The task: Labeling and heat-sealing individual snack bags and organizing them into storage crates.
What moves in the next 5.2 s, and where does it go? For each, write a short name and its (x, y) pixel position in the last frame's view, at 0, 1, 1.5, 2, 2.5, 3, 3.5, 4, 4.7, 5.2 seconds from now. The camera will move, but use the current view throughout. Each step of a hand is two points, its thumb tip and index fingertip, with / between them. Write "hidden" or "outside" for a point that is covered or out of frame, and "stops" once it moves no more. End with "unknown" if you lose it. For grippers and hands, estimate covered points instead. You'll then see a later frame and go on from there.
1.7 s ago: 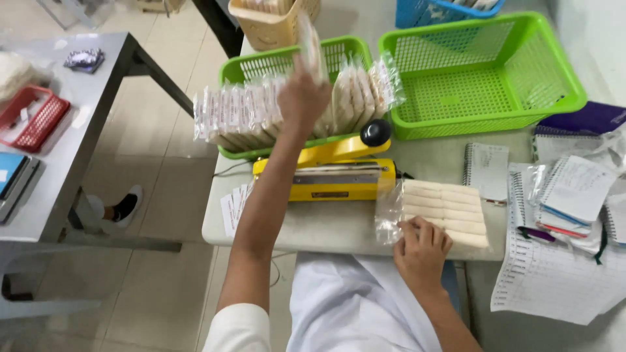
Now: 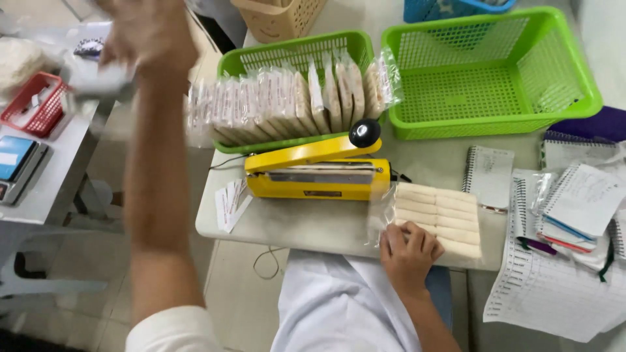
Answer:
bundle of white notebooks: hidden (170, 136) (561, 203) (571, 161) stops
clear bag of snack rolls: (433, 222) (433, 222) (433, 222) (433, 222) (413, 202) (308, 225) (315, 229) (338, 248) (316, 198) (316, 201)
left hand: (176, 55)/outside (156, 176)/(145, 153) (431, 257)/(435, 216) (344, 239)/(344, 202) (326, 236)/(303, 194) (300, 234)/(304, 216) (298, 222)/(304, 213) (307, 269)/(324, 223) (300, 207)/(297, 185) (299, 207)/(296, 186)
right hand: (389, 228)/(390, 233) (380, 238)/(391, 220) (557, 228)/(576, 206) (468, 221)/(473, 212) (431, 223)/(430, 225) (343, 219)/(340, 218) (342, 220)/(334, 216) (373, 211)/(371, 212) (393, 115)/(393, 126) (358, 145)/(366, 155)

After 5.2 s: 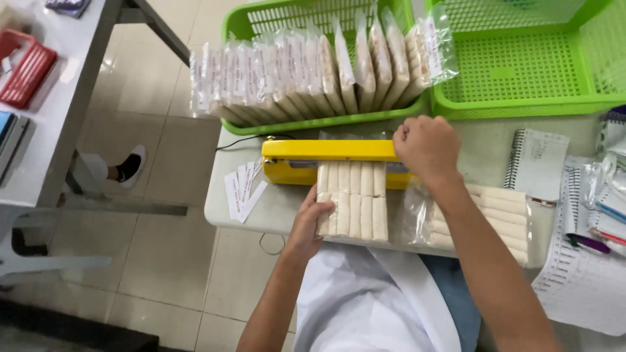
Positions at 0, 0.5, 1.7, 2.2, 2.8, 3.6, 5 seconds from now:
clear bag of snack rolls: (352, 198) (352, 199) (351, 199) (351, 220) (349, 221) (352, 222) (344, 222)
white paper label strip: (253, 200) (253, 200) (253, 200) (253, 200) (251, 198) (262, 225) (267, 202)
left hand: (334, 205)/(325, 178) (332, 207)/(325, 180) (342, 205)/(337, 180) (333, 236)/(334, 213) (240, 219)/(225, 222) (241, 237)/(247, 238) (249, 222)/(245, 220)
right hand: (401, 134)/(410, 146) (410, 131)/(412, 144) (395, 127)/(402, 120) (370, 225)/(372, 216) (376, 222)/(378, 218) (379, 223)/(379, 216) (369, 225)/(372, 219)

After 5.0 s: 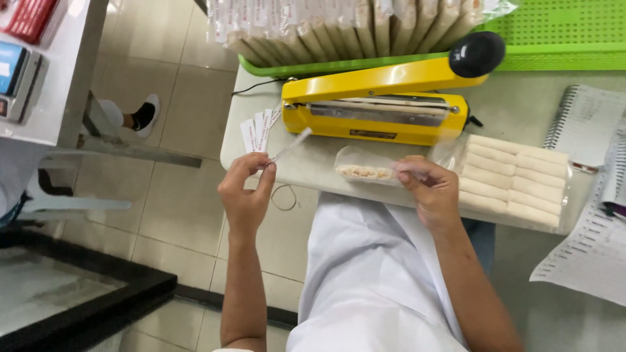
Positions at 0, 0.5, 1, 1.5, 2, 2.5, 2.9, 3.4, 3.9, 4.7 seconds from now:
yellow heat sealer with lever: (379, 79) (379, 79) (379, 79) (379, 79) (379, 79) (379, 79) (379, 79) (379, 79) (371, 93) (367, 94)
clear bag of snack rolls: (370, 170) (364, 171) (376, 172) (376, 173) (380, 174) (383, 173) (385, 166) (380, 160) (380, 162) (373, 161)
white paper label strip: (291, 146) (344, 157) (357, 161) (370, 165) (382, 168) (387, 166) (389, 156) (386, 108) stops
left hand: (272, 162)/(269, 160) (335, 158)/(337, 154) (365, 162)/(366, 156) (365, 174)/(366, 164) (361, 170)/(365, 160) (360, 182)/(360, 163) (373, 187)/(377, 168) (369, 133)/(374, 134) (370, 132)/(372, 134) (375, 125)/(362, 131)
right hand: (396, 174)/(399, 168) (393, 178)/(395, 170) (393, 175)/(393, 170) (395, 174)/(396, 167) (417, 164)/(403, 162) (421, 156)/(406, 158) (436, 142)/(421, 147) outside (444, 70)/(455, 92) (446, 71)/(448, 91)

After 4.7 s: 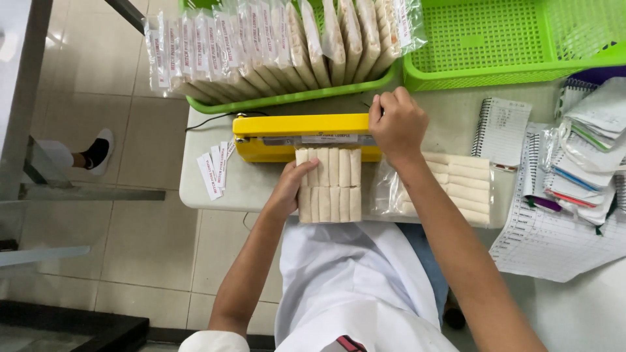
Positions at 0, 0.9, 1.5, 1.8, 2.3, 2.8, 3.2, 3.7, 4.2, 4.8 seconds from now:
yellow heat sealer with lever: (313, 125) (321, 115) (321, 115) (321, 115) (321, 115) (321, 115) (321, 115) (316, 123) (316, 125) (320, 112)
clear bag of snack rolls: (329, 184) (244, 61) outside outside outside stops
clear bag of snack rolls: (450, 186) (450, 186) (450, 186) (450, 186) (456, 185) (381, 217) (337, 170) (328, 170) (326, 172) (326, 176)
white paper label strip: (330, 139) (226, 28) outside outside outside hidden hidden hidden hidden hidden
left hand: (324, 153)/(315, 156) outside outside (182, 3)/(170, 6) (253, 113)/(232, 91) (368, 240)/(366, 195) (327, 186)/(319, 153) (318, 180)/(309, 149) (311, 168)/(304, 149) (312, 188)/(305, 154)
right hand: (379, 99)/(384, 116) (407, 204)/(403, 187) (401, 209)/(407, 202) (398, 200)/(403, 198) (462, 207)/(462, 205) (434, 168)/(445, 167) (432, 63)/(431, 68) (378, 102)/(392, 116) (382, 104)/(385, 121) (377, 130)/(402, 114)

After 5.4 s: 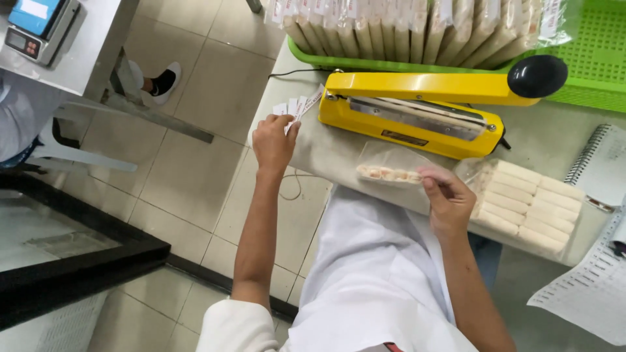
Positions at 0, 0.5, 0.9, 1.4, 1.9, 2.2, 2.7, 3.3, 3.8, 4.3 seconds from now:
yellow heat sealer with lever: (426, 86) (426, 86) (426, 86) (426, 86) (426, 86) (426, 86) (426, 86) (426, 86) (437, 84) (416, 100)
clear bag of snack rolls: (391, 171) (394, 169) (393, 170) (390, 170) (390, 168) (405, 171) (410, 173) (405, 168) (408, 161) (405, 169)
white paper label strip: (292, 108) (301, 108) (315, 111) (396, 145) (395, 153) (431, 169) (415, 168) (410, 158) (425, 110) (419, 119)
left hand: (303, 128)/(296, 120) (299, 123)/(295, 118) (315, 114)/(319, 110) (372, 137)/(381, 136) (368, 143)/(382, 146) (412, 165)/(414, 161) (398, 173)/(406, 160) (394, 185)/(397, 167) (411, 139)/(400, 136) (409, 143)/(402, 139)
right hand: (425, 178)/(425, 175) (423, 169)/(423, 167) (422, 169)/(421, 167) (417, 174)/(420, 168) (411, 171)/(418, 167) (409, 175)/(419, 169) (435, 165)/(422, 168) (457, 149)/(441, 156) (512, 54)/(526, 71) (497, 93)/(498, 108)

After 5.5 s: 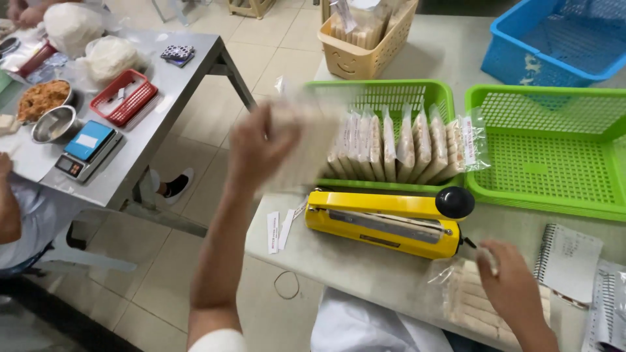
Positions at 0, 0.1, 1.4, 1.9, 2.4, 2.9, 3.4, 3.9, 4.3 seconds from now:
clear bag of snack rolls: (301, 147) (294, 82) (296, 94) stops
clear bag of snack rolls: (484, 303) (484, 303) (415, 314) (394, 292) (401, 327) (404, 280) (382, 253) (382, 254) (379, 258)
left hand: (299, 123)/(290, 126) (286, 65)/(274, 58) (382, 314)/(387, 277) (366, 278)/(374, 267) (364, 311)/(377, 303) (387, 280)/(389, 256) (365, 251)/(358, 230) (368, 252)/(362, 229) (366, 244)/(369, 237)
right hand: (477, 255)/(482, 241) (461, 275)/(468, 256) (444, 306)/(440, 300) (418, 291)/(420, 270) (435, 309)/(430, 306) (445, 230)/(441, 237) (448, 175)/(450, 180) (445, 206)/(449, 220) (445, 203)/(447, 218)

